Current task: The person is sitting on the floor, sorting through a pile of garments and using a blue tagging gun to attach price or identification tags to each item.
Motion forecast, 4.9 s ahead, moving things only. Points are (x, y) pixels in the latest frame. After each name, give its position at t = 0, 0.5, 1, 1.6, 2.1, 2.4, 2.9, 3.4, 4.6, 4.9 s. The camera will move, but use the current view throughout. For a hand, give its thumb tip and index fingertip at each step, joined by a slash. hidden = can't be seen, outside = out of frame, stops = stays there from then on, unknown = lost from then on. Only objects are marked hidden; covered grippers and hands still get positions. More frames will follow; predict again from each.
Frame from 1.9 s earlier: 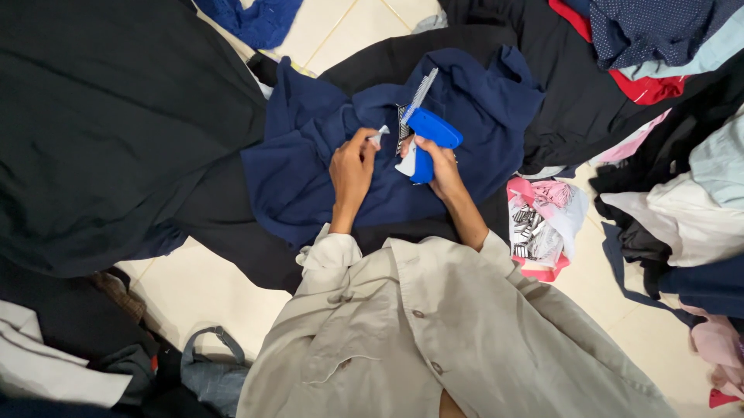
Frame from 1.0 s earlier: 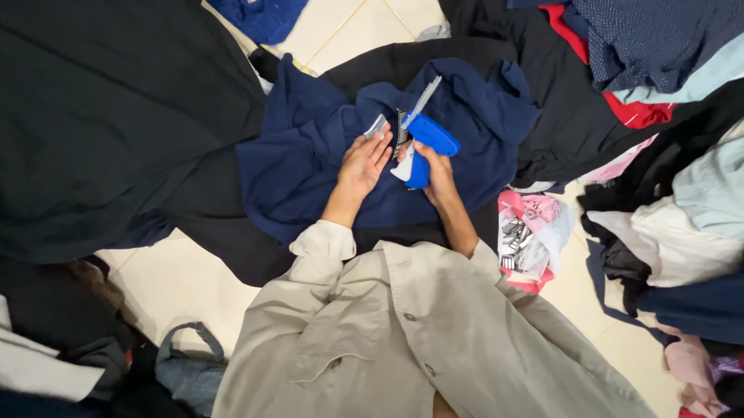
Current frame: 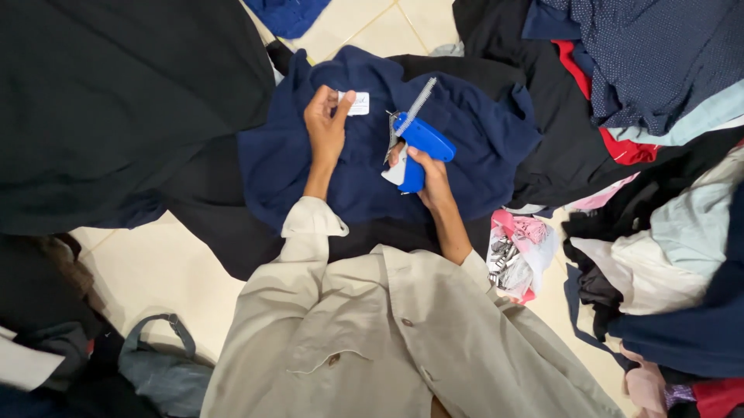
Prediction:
blue tagging gun: (422, 143) (415, 137) (414, 134) (407, 137) (413, 134) (414, 130) (423, 118) (455, 121) (462, 138) (427, 132)
navy polo shirt: (374, 149) (374, 149) (374, 155) (373, 162) (377, 167) (377, 168) (382, 173) (383, 165) (383, 177) (387, 172)
black-and-white striped hang tag: (393, 134) (385, 131) (383, 128) (375, 129) (386, 125) (387, 123) (398, 118) (433, 104) (435, 111) (406, 111)
left hand: (355, 93)/(346, 100) (355, 112)/(350, 103) (367, 113)/(364, 108) (367, 121)/(361, 125) (379, 132)/(380, 123) (384, 129)/(381, 107) (383, 125)/(392, 118) (377, 116)/(372, 99) (384, 134)/(379, 119) (381, 129)/(378, 123)
right hand: (404, 140)/(405, 137) (397, 135)/(397, 135) (393, 133)/(395, 132) (386, 142)/(384, 144) (399, 134)/(391, 145) (376, 141)/(400, 116) (394, 120)/(408, 114) (428, 120)/(435, 104) (427, 144)/(441, 107) (396, 125)/(408, 116)

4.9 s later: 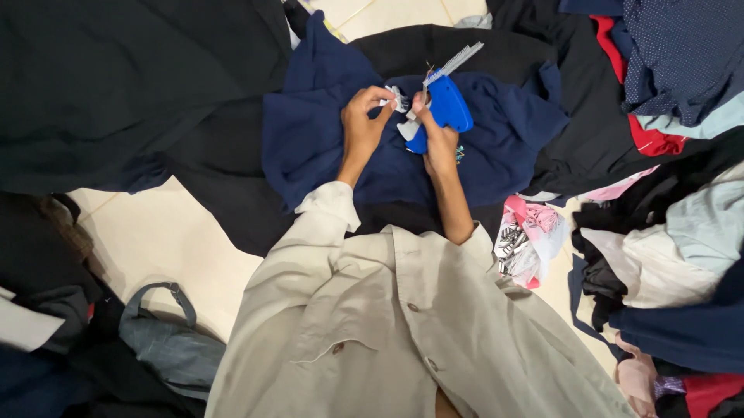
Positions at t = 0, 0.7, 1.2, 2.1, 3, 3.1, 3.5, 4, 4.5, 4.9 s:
blue tagging gun: (445, 110) (447, 111) (447, 110) (453, 105) (450, 107) (450, 106) (452, 107) (430, 113) (433, 107) (439, 109)
black-and-white striped hang tag: (425, 87) (429, 90) (428, 90) (434, 84) (430, 86) (430, 86) (432, 86) (408, 90) (412, 82) (418, 88)
left hand: (397, 106)/(396, 98) (391, 91)/(391, 101) (361, 39)/(363, 54) (391, 107)/(391, 101) (384, 114)/(385, 106) (386, 114)/(380, 104) (388, 111)/(372, 92) (391, 106)/(378, 87) (382, 107)/(385, 97) (395, 111)/(393, 96)
right hand: (414, 101)/(427, 93) (416, 101)/(431, 91) (421, 107)/(422, 96) (426, 96)/(433, 90) (422, 98)/(429, 91) (421, 98)/(428, 90) (423, 100)/(430, 90) (388, 115)/(408, 89) (394, 108)/(412, 87) (404, 110)/(417, 98)

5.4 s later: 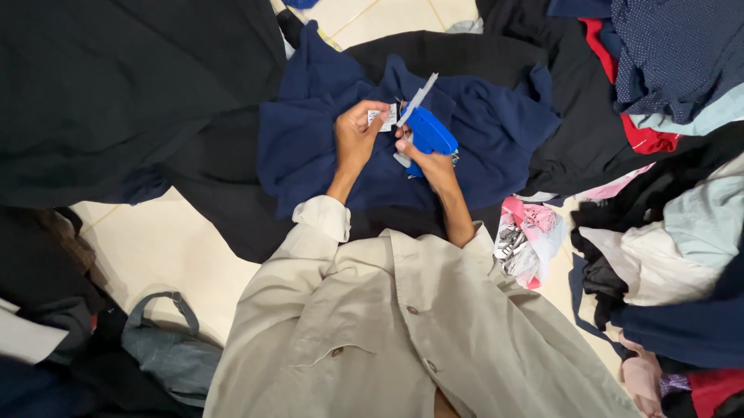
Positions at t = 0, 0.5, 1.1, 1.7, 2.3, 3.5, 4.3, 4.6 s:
blue tagging gun: (427, 134) (418, 137) (420, 141) (420, 140) (423, 144) (417, 140) (405, 132) (402, 130)
black-and-white striped hang tag: (399, 117) (389, 133) (391, 138) (391, 143) (393, 152) (391, 149) (380, 143) (378, 141)
left hand: (387, 115)/(390, 104) (389, 119)/(391, 114) (388, 124)/(391, 118) (385, 124)/(390, 120) (383, 120)/(391, 107) (380, 130)/(390, 118) (369, 124)/(363, 105) (368, 124)/(359, 102)
right hand: (392, 144)/(402, 128) (396, 139)/(404, 110) (401, 153)/(399, 134) (402, 146)/(400, 155) (401, 152)/(402, 154) (399, 150)/(402, 144) (376, 143)/(383, 152) (378, 140)/(382, 148)

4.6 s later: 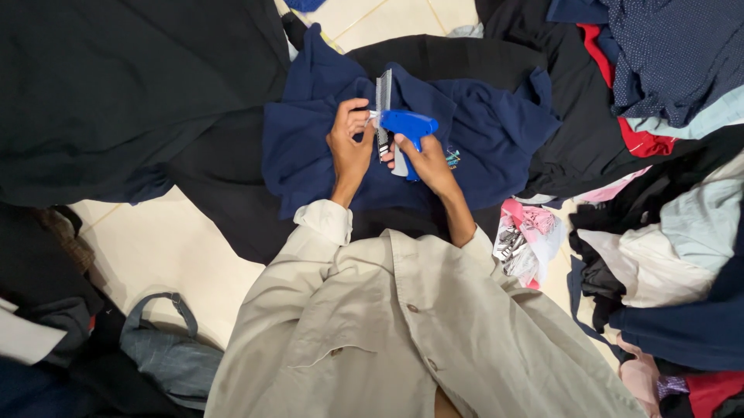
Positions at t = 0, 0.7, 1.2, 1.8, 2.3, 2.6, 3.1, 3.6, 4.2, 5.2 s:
blue tagging gun: (407, 129) (407, 128) (409, 128) (411, 129) (424, 129) (430, 129) (462, 132) (422, 65) (604, 198) (577, 206)
navy polo shirt: (385, 166) (385, 165) (385, 165) (387, 166) (390, 162) (391, 159) (401, 154) (436, 140) (309, 34) outside
black-and-white striped hang tag: (382, 138) (381, 140) (381, 139) (383, 138) (381, 134) (380, 128) (383, 123) (395, 117) hidden hidden
left hand: (373, 123)/(365, 100) (375, 120)/(370, 97) (376, 121)/(370, 97) (379, 122)/(374, 100) (372, 113)/(364, 96) (377, 113)/(367, 97) (372, 110)/(363, 91) (393, 159)/(391, 149) (240, 36)/outside outside
right hand: (383, 138)/(386, 147) (396, 125)/(391, 144) (397, 127)/(395, 152) (403, 130)/(394, 146) (414, 128)/(401, 142) (420, 126)/(404, 139) (439, 127)/(422, 131) (404, 93)/(412, 61) (552, 209)/(585, 209) (538, 206)/(548, 200)

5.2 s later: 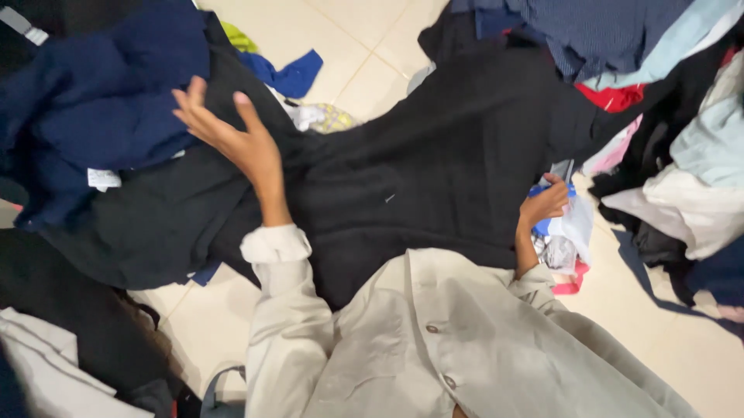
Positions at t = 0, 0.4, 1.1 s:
blue tagging gun: (549, 195) (561, 207) (568, 245)
left hand: (242, 95)/(199, 83) (289, 88)/(253, 69) (378, 225)/(365, 206)
right hand: (541, 185)/(548, 176) (546, 214)/(546, 207) (545, 387)/(575, 395)

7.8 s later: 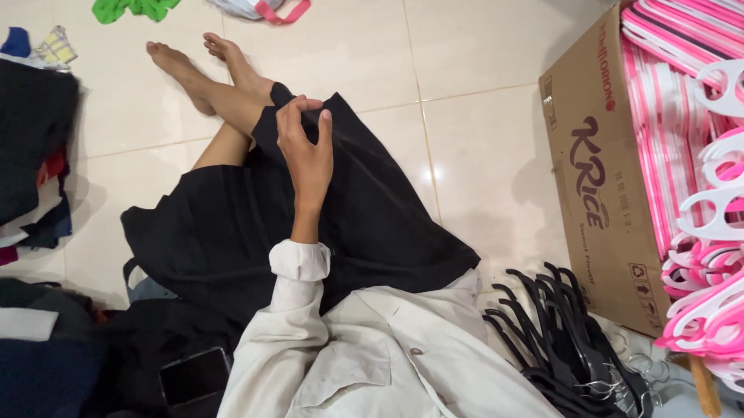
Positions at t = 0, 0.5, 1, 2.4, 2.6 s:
left hand: (326, 109)/(320, 105) (269, 130)/(262, 123) (181, 172)/(173, 158) outside outside

